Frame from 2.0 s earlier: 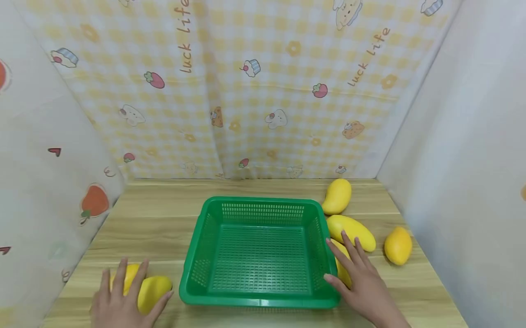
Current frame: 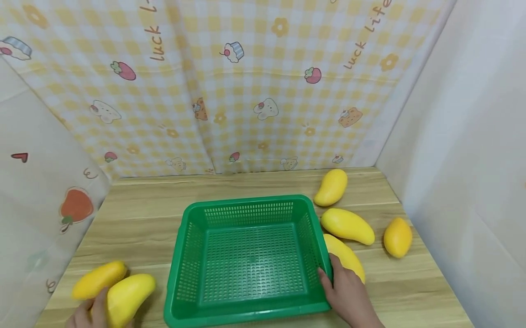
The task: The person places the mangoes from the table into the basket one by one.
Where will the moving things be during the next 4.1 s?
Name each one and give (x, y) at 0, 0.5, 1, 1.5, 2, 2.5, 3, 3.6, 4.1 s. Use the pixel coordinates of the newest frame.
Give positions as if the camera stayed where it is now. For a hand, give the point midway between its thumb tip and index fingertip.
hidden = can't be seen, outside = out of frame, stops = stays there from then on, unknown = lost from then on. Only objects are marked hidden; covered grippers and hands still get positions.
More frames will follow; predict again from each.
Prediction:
long yellow mango: (127, 299) (131, 269) (150, 248) (172, 230) (193, 218) (217, 213) (226, 218) (227, 224) (229, 228)
left hand: (109, 299) (116, 276) (136, 251) (164, 234) (186, 223) (211, 218) (220, 222) (223, 228) (225, 231)

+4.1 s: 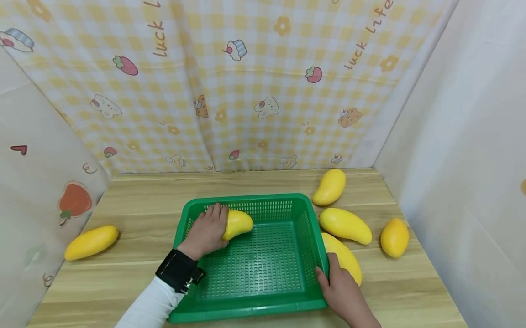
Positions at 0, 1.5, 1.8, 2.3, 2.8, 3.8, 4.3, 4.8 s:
left hand: (224, 228) (214, 220) (189, 205) (150, 208) (131, 227) (105, 231) (105, 233) (103, 236)

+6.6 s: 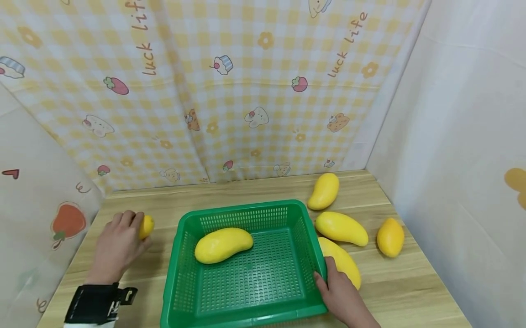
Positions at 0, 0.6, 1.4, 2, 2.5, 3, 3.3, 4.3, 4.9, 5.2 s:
slim orange-yellow mango: (130, 230) (162, 218) (205, 214) (238, 216) (259, 222) (271, 225) (275, 229) (272, 232) stops
left hand: (140, 228) (171, 217) (215, 214) (249, 217) (270, 223) (283, 224) (286, 230) (283, 231) (285, 240) (287, 238)

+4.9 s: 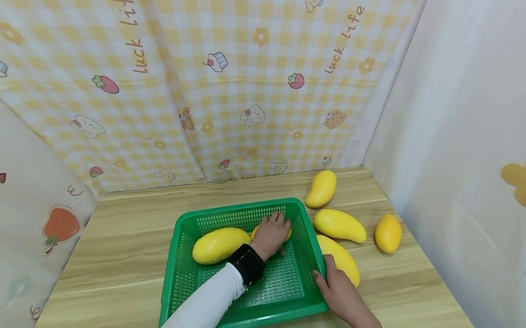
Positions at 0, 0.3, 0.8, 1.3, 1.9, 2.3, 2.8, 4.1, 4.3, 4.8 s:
left hand: (283, 239) (286, 237) (257, 239) (190, 250) (164, 279) stops
right hand: (312, 269) (312, 269) (312, 270) (312, 269) (313, 270) (312, 270) (312, 269) (331, 255) (329, 253) (326, 256)

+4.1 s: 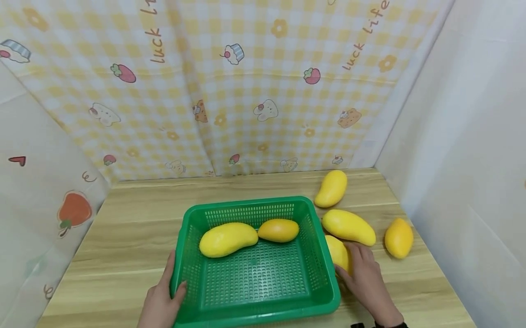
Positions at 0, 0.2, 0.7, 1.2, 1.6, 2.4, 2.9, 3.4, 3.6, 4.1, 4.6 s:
large plump yellow mango: (343, 259) (342, 259) (339, 261) (342, 264) (353, 256) (317, 235) (296, 232) (275, 243) (267, 247) (241, 265) (230, 271)
right hand: (339, 256) (336, 255) (334, 257) (336, 259) (352, 254) (316, 234) (295, 232) (271, 244) (262, 249) (236, 266) (223, 274)

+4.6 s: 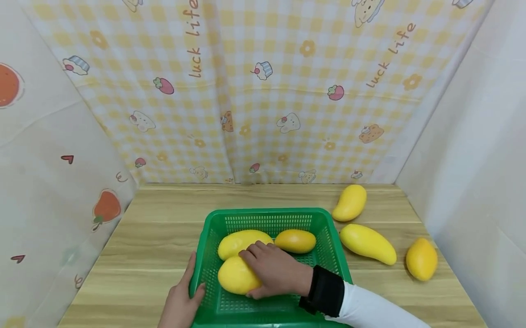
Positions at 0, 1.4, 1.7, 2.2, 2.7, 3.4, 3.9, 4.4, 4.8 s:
right hand: (240, 278) (236, 282) (234, 282) (232, 281) (237, 265) (277, 227) (317, 215) (347, 226) (353, 233)

